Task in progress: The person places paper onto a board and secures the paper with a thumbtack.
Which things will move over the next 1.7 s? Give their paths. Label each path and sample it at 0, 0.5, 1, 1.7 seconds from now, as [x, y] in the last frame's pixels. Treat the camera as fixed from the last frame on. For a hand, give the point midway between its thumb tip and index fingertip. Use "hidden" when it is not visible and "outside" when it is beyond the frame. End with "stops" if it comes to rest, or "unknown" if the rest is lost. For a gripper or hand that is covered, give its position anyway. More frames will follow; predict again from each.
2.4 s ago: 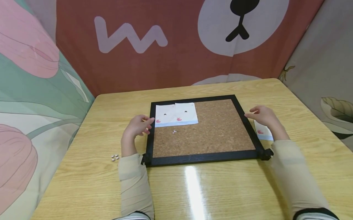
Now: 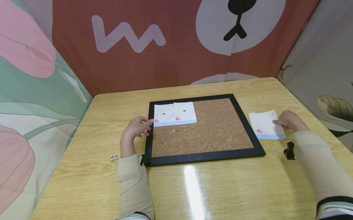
white note paper with blue stripe: [266, 124] hidden hidden [238, 108]

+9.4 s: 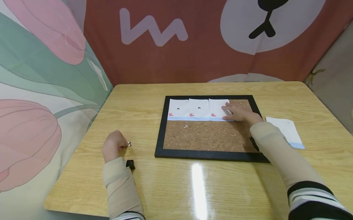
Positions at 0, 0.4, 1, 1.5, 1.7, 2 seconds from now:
silver thumbtack: hidden hidden hidden [130, 140] [131, 137] [140, 127]
left hand: [126, 145] [126, 147] [126, 145] [130, 139] [130, 138] [138, 130]

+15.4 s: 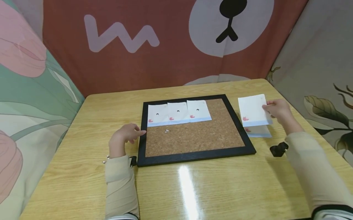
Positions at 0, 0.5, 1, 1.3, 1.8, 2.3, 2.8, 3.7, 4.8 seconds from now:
white note paper with blue stripe: [250, 115] [241, 111] [220, 117] [211, 119] [197, 123] [183, 125] [172, 129] [162, 135] [158, 139]

